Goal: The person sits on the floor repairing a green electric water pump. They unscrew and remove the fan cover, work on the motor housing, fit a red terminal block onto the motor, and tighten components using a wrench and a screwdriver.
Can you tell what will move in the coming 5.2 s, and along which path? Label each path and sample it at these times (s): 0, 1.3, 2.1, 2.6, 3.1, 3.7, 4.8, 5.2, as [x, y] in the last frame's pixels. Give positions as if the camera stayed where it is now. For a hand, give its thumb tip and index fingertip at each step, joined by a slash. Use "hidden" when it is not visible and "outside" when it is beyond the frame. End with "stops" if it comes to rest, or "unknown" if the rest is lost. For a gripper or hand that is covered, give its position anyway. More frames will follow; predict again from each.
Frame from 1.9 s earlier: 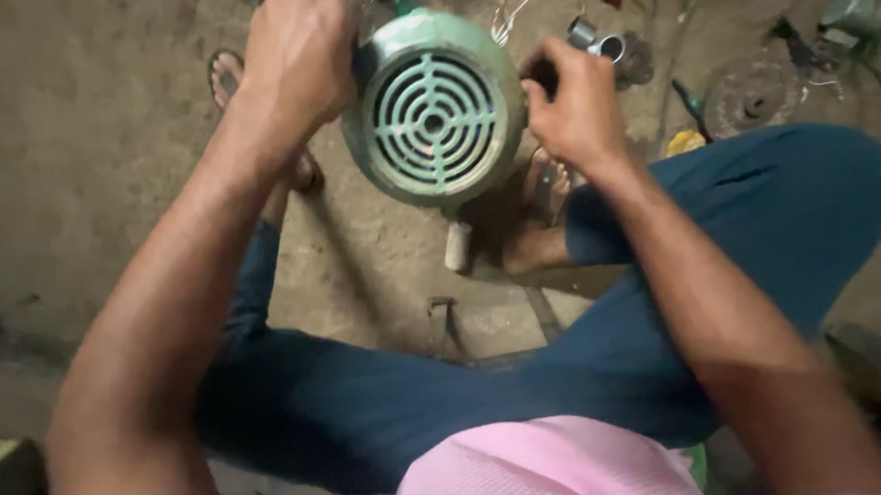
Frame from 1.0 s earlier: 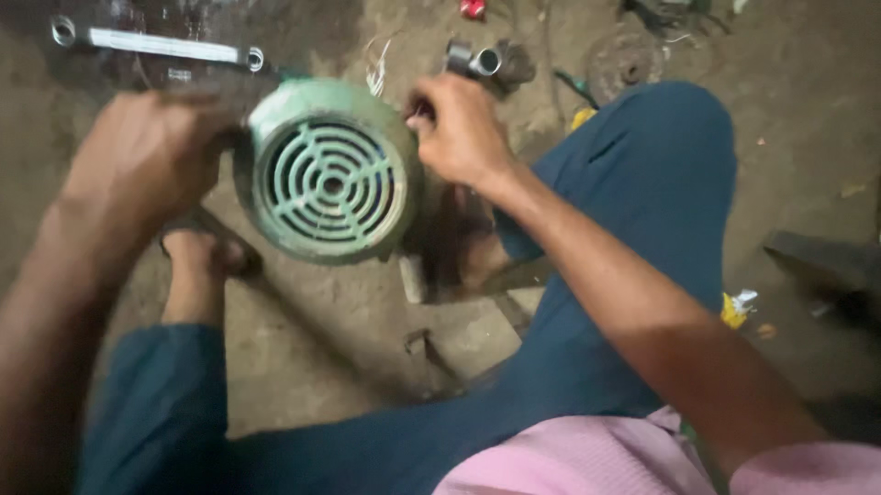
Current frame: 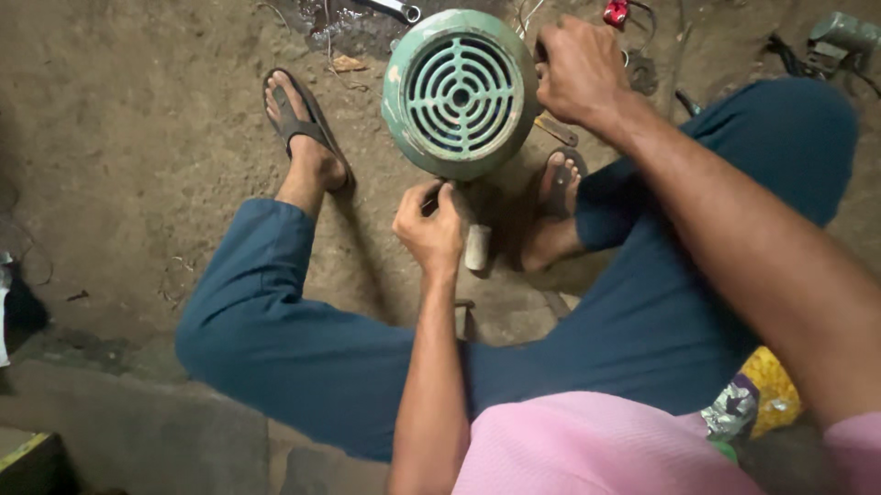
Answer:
green electric water pump: [460, 96] [465, 87] [478, 53] [478, 52] [368, 102] [375, 145] [489, 170] [470, 181]
left hand: [446, 186]/[438, 183] [430, 109]/[389, 107] [415, 8]/outside [429, 3]/outside [303, 79]/[298, 66] [265, 157]/[294, 163] [362, 185]/[389, 196] [346, 183]/[386, 173]
right hand: [544, 69]/[548, 55] [462, 42]/[499, 9] outside [488, 2]/outside [331, 49]/[341, 17] outside [549, 49]/[555, 76] [551, 59]/[556, 72]

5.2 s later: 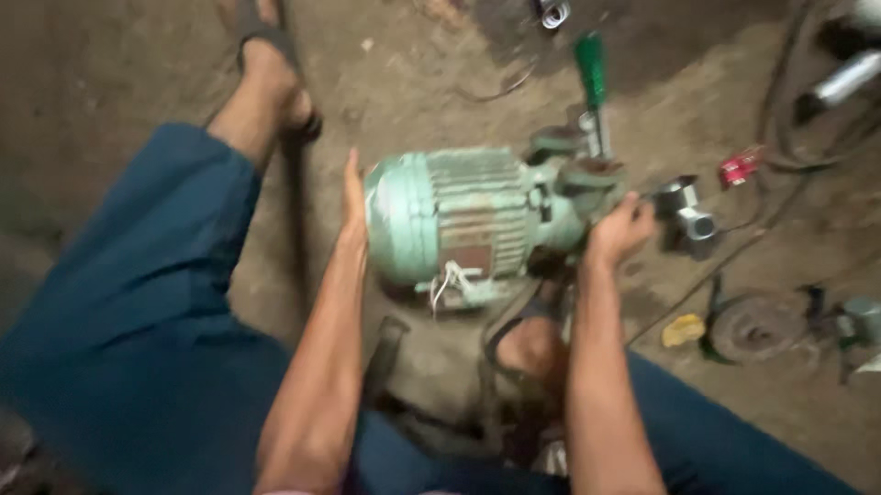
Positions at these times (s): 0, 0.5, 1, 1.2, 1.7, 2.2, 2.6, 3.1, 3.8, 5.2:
green electric water pump: [482, 223] [487, 172] [478, 183] [476, 186] [479, 181] stops
red terminal block: [736, 169] [736, 169] [736, 169] [736, 169] [736, 169] [736, 169] [736, 169] [741, 158] [726, 163] [469, 293]
left hand: [354, 144]/[403, 155] [346, 107]/[417, 120] [398, 160]/[382, 142] [398, 165]/[377, 138] [396, 168]/[380, 137] [360, 156]/[351, 118] [457, 232]/[451, 191] [416, 240]/[419, 220] [403, 220]/[402, 198] [476, 273]/[484, 247]
right hand: [642, 176]/[635, 188] [641, 118]/[656, 139] [596, 173]/[611, 171] [579, 206]/[592, 196] outside [795, 187]/[798, 165] outside [746, 171]/[749, 159] [719, 164]/[735, 161] [499, 256]/[502, 241]

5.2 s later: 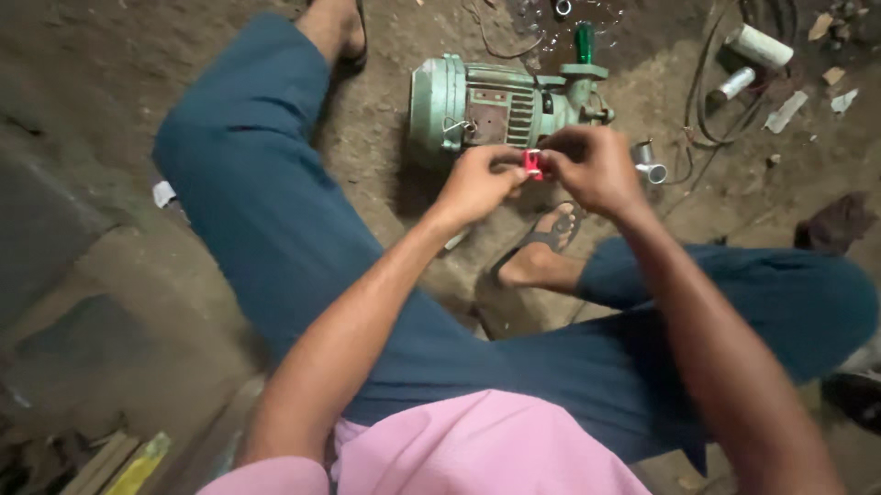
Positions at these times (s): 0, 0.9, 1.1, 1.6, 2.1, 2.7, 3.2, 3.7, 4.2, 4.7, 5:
red terminal block: [534, 164] [489, 122] [486, 122] [492, 124] stops
left hand: [523, 168]/[526, 152] [461, 135]/[472, 111] [472, 144]/[482, 102] [474, 137]/[485, 111] [473, 146]/[484, 117] [474, 147]/[486, 118] [481, 143]/[490, 116] [481, 135]/[495, 115] [489, 139]/[499, 113] stops
right hand: [545, 151]/[545, 143] [505, 146]/[503, 105] [497, 145]/[497, 109] [507, 145]/[518, 112] [648, 159]/[652, 162] [641, 151]/[653, 147] [669, 88]/[683, 78] [521, 136]/[525, 128] [511, 137]/[510, 124] [510, 135]/[512, 115] [509, 134]/[515, 116]

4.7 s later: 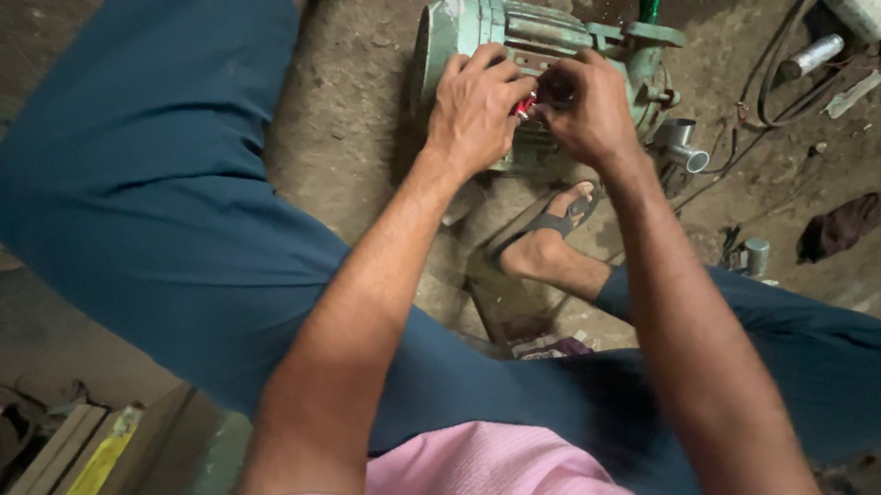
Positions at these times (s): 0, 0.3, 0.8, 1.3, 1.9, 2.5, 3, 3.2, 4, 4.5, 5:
red terminal block: [524, 106] [530, 105] [538, 111] [545, 107] [555, 106] [546, 96] [538, 98] stops
left hand: [512, 117]/[531, 84] [510, 119]/[529, 81] [507, 123]/[526, 92] [529, 132]/[526, 109] [528, 128]/[526, 104] [525, 116]/[537, 43] [530, 106]/[536, 80] [520, 104]/[525, 80] [521, 102]/[530, 83] [518, 104]/[529, 88] [513, 105]/[524, 86]
right hand: [539, 108]/[547, 83] [538, 107]/[549, 85] [552, 112]/[557, 96] [551, 109]/[561, 90] [569, 121]/[581, 98] [552, 106]/[561, 92] [643, 79]/[644, 62] [615, 88]/[615, 74] [551, 149]/[529, 111] [525, 132]/[516, 106] [517, 140]/[520, 114]

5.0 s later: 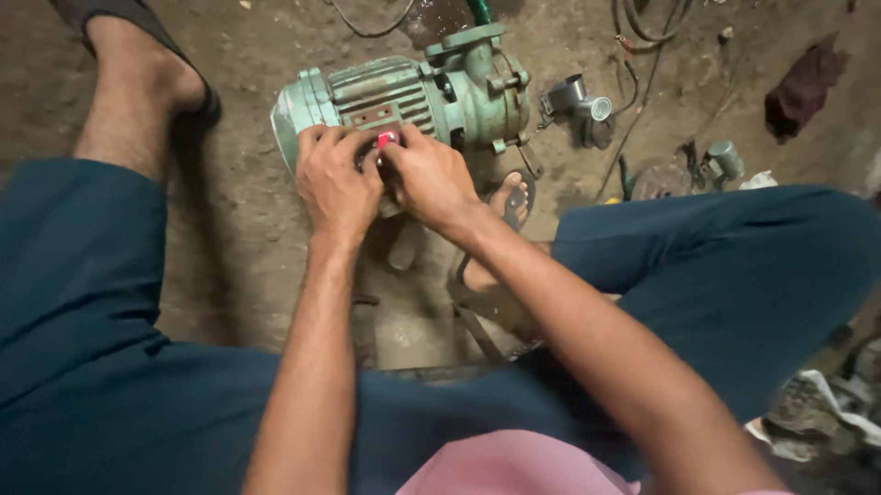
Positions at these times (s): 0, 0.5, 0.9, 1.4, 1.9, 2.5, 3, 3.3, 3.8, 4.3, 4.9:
red terminal block: [387, 140] [388, 140] [389, 140] [391, 140] [391, 139] [395, 135] stops
left hand: [373, 153]/[371, 134] [369, 170]/[365, 138] [376, 169]/[373, 134] [380, 160]/[382, 133] [378, 153]/[381, 130] [380, 150]/[385, 128] [391, 153]/[389, 123] [378, 148]/[384, 127] [383, 139]/[390, 122] stops
right hand: [398, 177]/[388, 155] [387, 169]/[381, 142] [393, 163]/[387, 144] [426, 171]/[392, 145] [418, 159]/[400, 138] [432, 164]/[396, 144] [422, 161]/[401, 141] [418, 152]/[402, 136] [429, 134]/[406, 114] [432, 160]/[398, 133] [423, 141]/[400, 120]

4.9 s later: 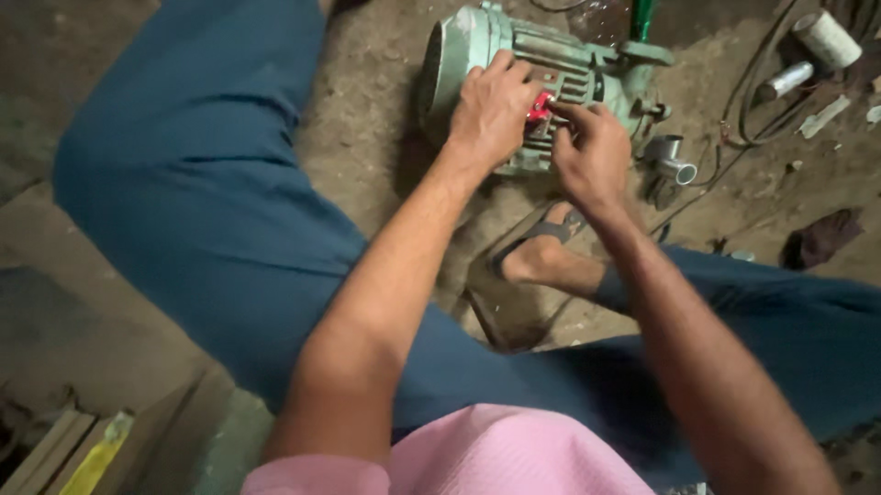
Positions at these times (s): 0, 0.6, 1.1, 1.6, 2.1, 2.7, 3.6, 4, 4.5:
red terminal block: [540, 106] [541, 105] [543, 101] [540, 106] [551, 108] [565, 122] [592, 96] [592, 144] [561, 126]
left hand: [520, 106]/[536, 93] [517, 106]/[538, 91] [520, 105]/[538, 91] [518, 104]/[543, 88] [540, 113]/[562, 85] [517, 119]/[525, 112] [530, 130]/[539, 117] [532, 142]/[528, 147] [529, 142]/[518, 137]
right hand: [558, 127]/[548, 99] [550, 128]/[536, 107] [556, 141]/[534, 111] [563, 112]/[551, 96] [551, 108]/[556, 94] [571, 127]/[579, 117] [603, 108]/[598, 99] [602, 148]/[597, 149] [569, 121]/[563, 125]

